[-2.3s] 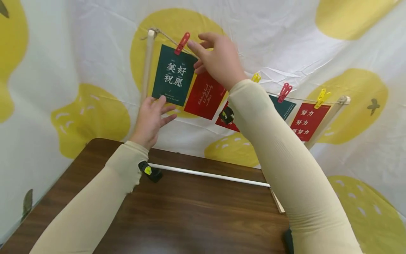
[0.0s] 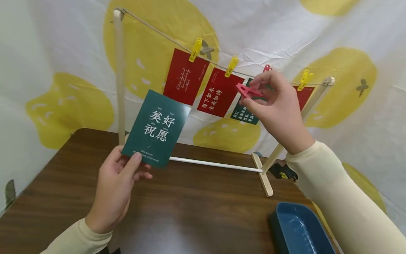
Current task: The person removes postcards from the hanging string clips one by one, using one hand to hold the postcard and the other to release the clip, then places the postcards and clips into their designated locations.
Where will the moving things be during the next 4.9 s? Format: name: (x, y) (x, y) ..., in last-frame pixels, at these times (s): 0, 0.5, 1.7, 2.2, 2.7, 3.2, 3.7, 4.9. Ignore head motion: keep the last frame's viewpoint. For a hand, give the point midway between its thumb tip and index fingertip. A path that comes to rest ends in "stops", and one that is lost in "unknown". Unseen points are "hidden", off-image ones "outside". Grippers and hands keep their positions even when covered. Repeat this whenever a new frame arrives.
green postcard with four large characters: hidden (169, 156) hidden (156, 218) stops
red plastic clip: hidden (272, 130) (291, 206) (287, 217) (284, 216) (289, 218) stops

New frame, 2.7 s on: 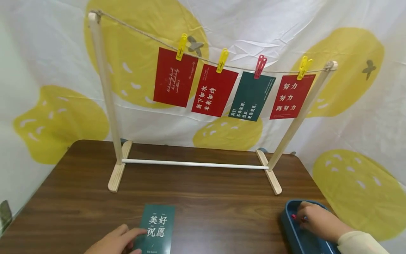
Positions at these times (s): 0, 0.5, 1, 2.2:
left hand: (146, 233) (140, 162) (140, 131) (159, 96)
right hand: (289, 217) (276, 179) (249, 144) (177, 46)

